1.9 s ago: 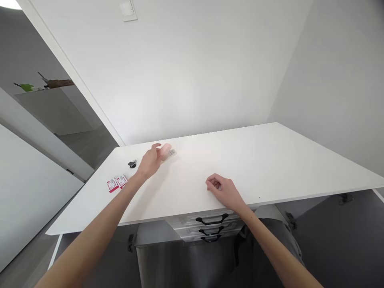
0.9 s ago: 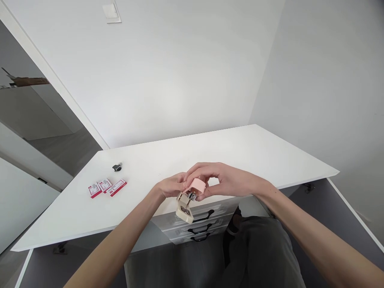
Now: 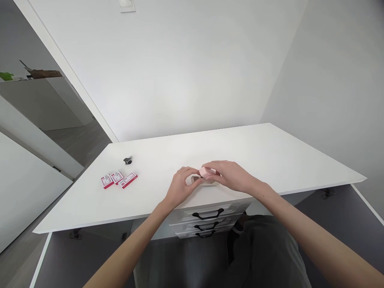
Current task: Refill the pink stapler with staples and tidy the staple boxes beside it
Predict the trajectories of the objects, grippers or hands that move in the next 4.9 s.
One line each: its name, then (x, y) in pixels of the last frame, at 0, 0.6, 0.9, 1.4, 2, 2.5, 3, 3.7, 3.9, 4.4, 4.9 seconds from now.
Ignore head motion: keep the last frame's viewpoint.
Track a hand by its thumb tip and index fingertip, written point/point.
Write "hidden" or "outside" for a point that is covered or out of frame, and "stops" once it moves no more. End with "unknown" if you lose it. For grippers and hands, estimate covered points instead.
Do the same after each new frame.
red and white staple box: (128, 180) (128, 180) (128, 180) (128, 180) (128, 180) (128, 180) (128, 180) (128, 180) (128, 180) (133, 180) (138, 181)
left hand: (204, 179)/(202, 177) (202, 177)/(200, 176) (201, 177)/(201, 174) (202, 178)/(201, 175) (204, 177)/(203, 176) (203, 176)/(204, 174) (201, 175)/(203, 172) (201, 175)/(202, 171) (199, 176)/(201, 170) (150, 176)/(145, 169) (142, 182)/(138, 179)
right hand: (207, 175)/(214, 179) (208, 172)/(213, 177) (206, 171)/(213, 176) (211, 168)/(209, 166) (218, 168)/(215, 164) (221, 169)/(216, 168) (221, 173)/(219, 171) (219, 178)/(218, 171) (219, 179)/(218, 173) (219, 179)/(217, 173) (218, 178)/(219, 170)

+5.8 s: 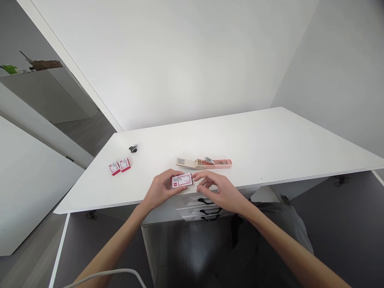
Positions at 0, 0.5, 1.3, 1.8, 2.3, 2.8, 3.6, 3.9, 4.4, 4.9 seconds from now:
red and white staple box: (182, 181) (180, 179) (189, 169) (187, 174) (183, 178) (138, 166) stops
left hand: (186, 187)/(185, 176) (185, 185)/(184, 173) (180, 179)/(182, 169) (179, 177)/(181, 176) (177, 178)/(178, 185) (132, 167)/(134, 176) (189, 178)/(186, 178) (193, 172)/(192, 172) (219, 168)/(214, 162) (197, 170)/(197, 162)
right hand: (199, 187)/(194, 183) (190, 178)/(189, 172) (202, 171)/(201, 169) (196, 171)/(198, 167) (192, 176)/(195, 171) (251, 150)/(249, 148) (249, 154)/(245, 152) (252, 151)/(248, 151) (214, 169)/(212, 167) (225, 161)/(223, 156)

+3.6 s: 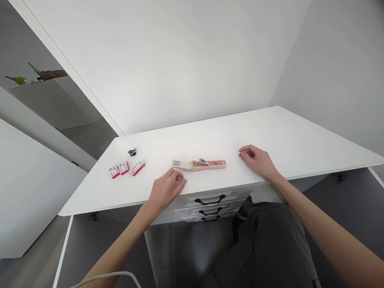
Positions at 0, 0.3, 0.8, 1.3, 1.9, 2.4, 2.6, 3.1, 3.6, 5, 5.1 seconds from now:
pink stapler: (199, 165) (199, 165) (199, 165) (199, 165) (195, 166) (195, 166) (195, 166) (195, 166) (196, 166) (188, 161) (185, 162)
left hand: (184, 180)/(181, 180) (187, 174)/(187, 174) (209, 170)/(206, 164) (190, 172)/(190, 164) (179, 183)/(181, 168) (179, 184)/(182, 169) unknown
right hand: (243, 155)/(239, 153) (245, 152)/(241, 152) (204, 171)/(203, 169) (215, 163)/(214, 158) (200, 162)/(201, 163) (197, 160)/(199, 162) (197, 160)/(199, 163) (198, 162)/(198, 164) (204, 160)/(205, 149) (180, 161)/(186, 162) (178, 163)/(183, 164)

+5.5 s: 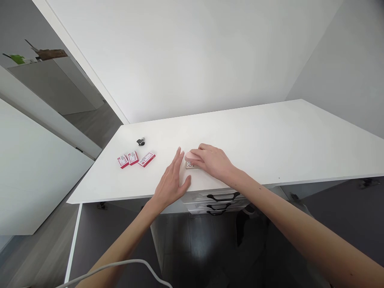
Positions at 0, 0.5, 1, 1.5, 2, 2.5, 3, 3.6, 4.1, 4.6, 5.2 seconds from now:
pink stapler: (193, 158) (198, 160) (211, 149) (231, 143) (230, 143) stops
red and white staple box: (147, 159) (147, 159) (147, 159) (158, 156) (213, 146) (226, 150) stops
red and white staple box: (133, 158) (133, 158) (133, 158) (133, 158) (133, 158) (133, 158) (141, 155) (209, 150) (227, 142) (230, 147) (230, 147)
red and white staple box: (123, 161) (123, 161) (123, 161) (123, 161) (123, 161) (123, 161) (159, 157) (201, 153) (216, 143) (219, 143) (223, 142)
left hand: (191, 176)/(184, 151) (189, 176)/(189, 155) (184, 172)/(179, 152) (166, 167)/(160, 155) (216, 163)/(217, 149) (177, 159)/(175, 146) (144, 160)/(140, 150) (210, 155)/(208, 143) (228, 152)/(218, 123) (227, 154)/(218, 126) (223, 153)/(214, 128)
right hand: (188, 159)/(197, 163) (204, 163)/(201, 157) (218, 158)/(222, 156) (228, 158)/(232, 149) (227, 157)/(231, 147) (228, 158)/(231, 149) (229, 158)/(231, 150) stops

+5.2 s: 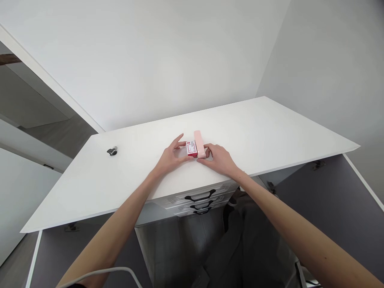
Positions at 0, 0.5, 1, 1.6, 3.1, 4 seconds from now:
small black clip: (112, 151) (112, 151) (112, 151) (112, 151) (119, 154) (186, 141)
left hand: (192, 157)/(183, 134) (193, 158)/(184, 135) (192, 160)/(184, 138) (190, 156)/(189, 140) (122, 155)/(123, 151) (183, 154)/(183, 132)
right hand: (199, 159)/(201, 150) (199, 159)/(202, 150) (199, 159)/(202, 151) (199, 159)/(202, 151) (201, 149)/(203, 148) (203, 147)/(203, 148)

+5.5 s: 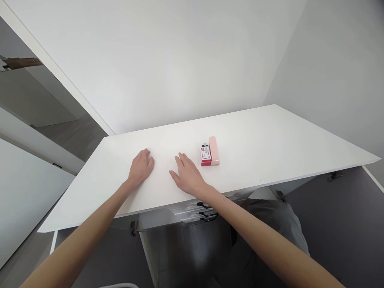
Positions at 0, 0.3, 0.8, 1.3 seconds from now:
pink stapler: (214, 150) (214, 150) (219, 148) (240, 140)
red and white staple box: (206, 164) (206, 164) (213, 161) (235, 152)
red and white staple box: (206, 162) (206, 162) (213, 158) (236, 150)
red and white staple box: (206, 154) (206, 154) (210, 151) (233, 143)
small black clip: (205, 146) (205, 146) (205, 144) (223, 139)
right hand: (171, 171)/(175, 158) (174, 157)/(183, 147) (183, 153)/(191, 144) (203, 148)/(208, 139)

